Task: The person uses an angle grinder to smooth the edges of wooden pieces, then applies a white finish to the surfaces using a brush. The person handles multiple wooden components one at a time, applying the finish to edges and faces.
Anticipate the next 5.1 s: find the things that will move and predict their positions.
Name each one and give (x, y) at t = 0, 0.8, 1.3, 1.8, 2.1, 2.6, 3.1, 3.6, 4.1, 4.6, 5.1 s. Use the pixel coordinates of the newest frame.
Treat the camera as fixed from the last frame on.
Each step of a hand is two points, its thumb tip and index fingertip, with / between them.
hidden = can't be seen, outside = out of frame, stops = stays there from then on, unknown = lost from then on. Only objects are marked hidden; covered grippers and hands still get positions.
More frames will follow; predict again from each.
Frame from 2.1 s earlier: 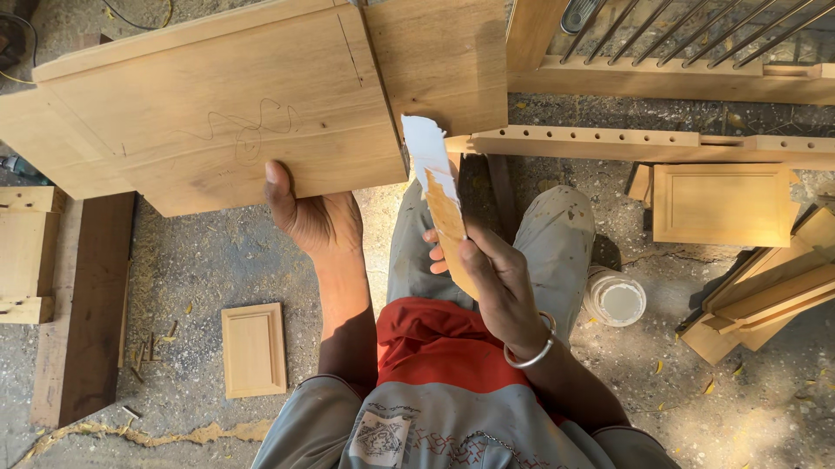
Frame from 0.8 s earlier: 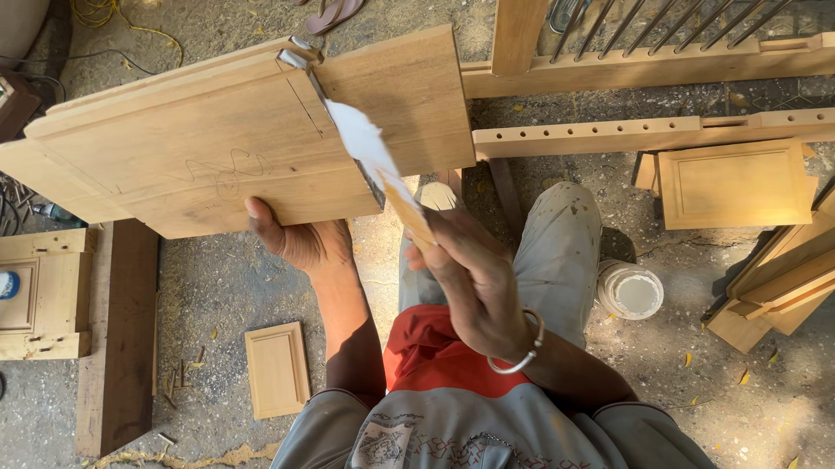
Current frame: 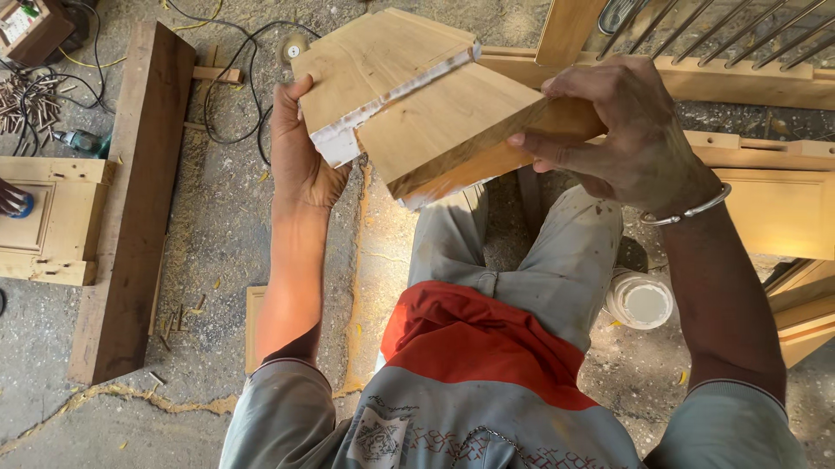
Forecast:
wooden board with tenons: (398, 94) (384, 114) (304, 99) (341, 133) (354, 140) (353, 133) (360, 127) (363, 131) (361, 130) (320, 131) (322, 147)
flat wooden glue spreader: (502, 154) (533, 122) (568, 195) (465, 223) (441, 218) (446, 266) (398, 208) (447, 244) (448, 235) (542, 217) (428, 219)
left hand: (300, 80)/(338, 62) (295, 94)/(334, 71) (227, 89)/(258, 59) (262, 107)/(296, 88) (284, 107)/(316, 88) (292, 110)/(322, 97) (300, 106)/(332, 98) (305, 107)/(334, 94) (303, 105)/(334, 91) (256, 124)/(287, 89) (329, 156)/(366, 142)
right hand: (535, 176)/(514, 154) (567, 138)/(527, 140) (606, 219)/(587, 186) (530, 232)/(492, 214) (506, 215)/(477, 200) (488, 259)/(467, 253) (456, 208)/(428, 199) (487, 251)/(461, 240) (489, 241)/(466, 230) (566, 237)/(544, 225) (457, 237)/(445, 228)

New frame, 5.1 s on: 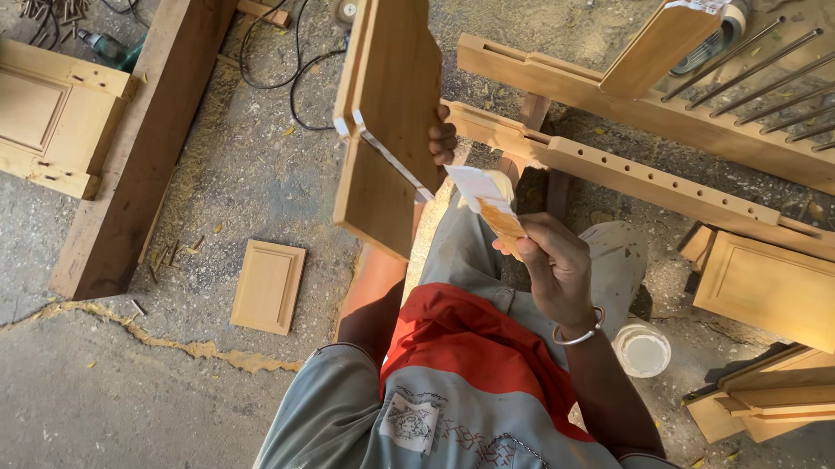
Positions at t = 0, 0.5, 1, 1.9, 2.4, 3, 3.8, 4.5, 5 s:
wooden board with tenons: (391, 98) (398, 145) (390, 141) (386, 128) (379, 142) (357, 146) (373, 151) (381, 149) (383, 146)
flat wooden glue spreader: (492, 208) (409, 216) (395, 302) (425, 223) (414, 214) (476, 299) (470, 275) (451, 325) (436, 276)
left hand: (395, 110)/(439, 107) (422, 145)/(447, 144) (407, 144)/(439, 141) (414, 135)/(436, 131) (423, 137)/(447, 132) (422, 135)/(448, 130) (411, 140)/(438, 134) (402, 141)/(434, 137) (407, 147)/(438, 140)
right hand: (519, 236)/(505, 223) (447, 242)/(444, 228) (451, 295)/(453, 284) (472, 243)/(467, 225) (450, 260)/(441, 236) (515, 313)/(504, 295) (523, 287)/(515, 272) (509, 302)/(497, 295) (501, 284)/(483, 278)

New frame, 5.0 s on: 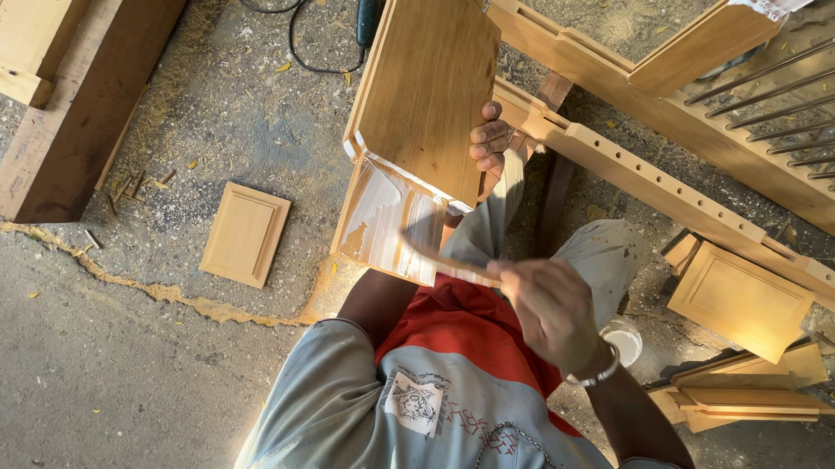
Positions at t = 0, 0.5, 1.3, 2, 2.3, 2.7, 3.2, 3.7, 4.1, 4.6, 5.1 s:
wooden board with tenons: (421, 111) (426, 113) (426, 109) (419, 105) (436, 101) (421, 90) (480, 135) (470, 155) (487, 164) (495, 173) (503, 169)
flat wooden glue spreader: (454, 261) (431, 189) (389, 295) (431, 311) (444, 192) (592, 251) (739, 463) (688, 458) (654, 455) (618, 452) (682, 443)
left hand: (448, 116)/(483, 115) (436, 121)/(482, 117) (450, 121)/(480, 121) (459, 118)/(477, 115) (462, 111)/(487, 120) (438, 96)/(468, 113) (474, 108)/(458, 122) (488, 124)/(459, 123) (503, 121)/(469, 125) (521, 132)/(494, 123) (530, 138)/(481, 127)
right hand: (521, 282)/(504, 273) (484, 225)/(482, 205) (461, 288)/(459, 274) (497, 300)/(489, 286) (506, 241)/(505, 225) (603, 296)/(600, 293) outside (665, 429)/(665, 433) (634, 391)/(641, 403) outside/(629, 465) (666, 468)/(666, 464)

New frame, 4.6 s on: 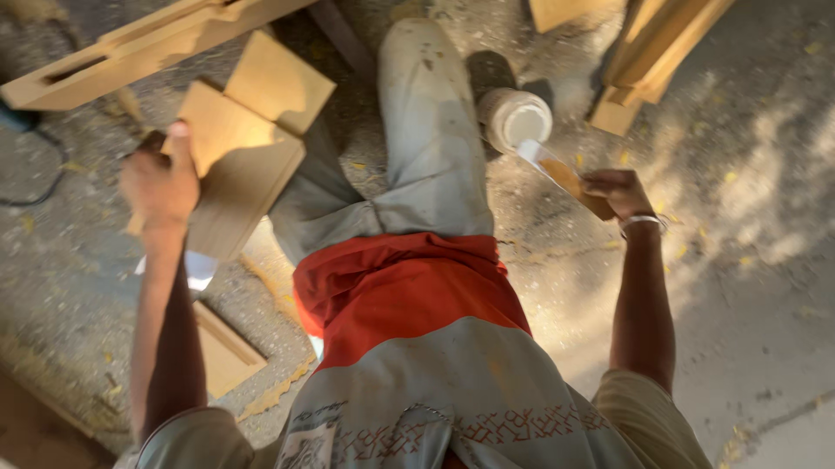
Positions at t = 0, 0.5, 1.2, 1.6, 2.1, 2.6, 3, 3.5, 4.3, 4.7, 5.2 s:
wooden board with tenons: (232, 169) (212, 178) (63, 208) outside outside (64, 205) (55, 205) (49, 197) (150, 247) (161, 285) (175, 295)
flat wooden glue spreader: (570, 180) (575, 144) (160, 154) (135, 164) (117, 197) (156, 147) (128, 171) (167, 159) (238, 220) (196, 273) (247, 225)
left hand: (181, 127)/(169, 141) (175, 138)/(148, 177) (25, 223)/outside (23, 227)/outside (29, 220)/outside outside outside outside (54, 202)/(112, 198) (81, 228)/(135, 215) (105, 247)/(163, 218)
right hand: (587, 185)/(584, 177) (585, 173)/(583, 170) (258, 178)/(241, 155) (234, 193)/(223, 169) (236, 220)/(213, 195) (245, 144)/(226, 131) (242, 144)/(210, 134) (287, 132)/(256, 122) (260, 165)/(252, 166) (235, 215)/(215, 225) (270, 178)/(254, 183)

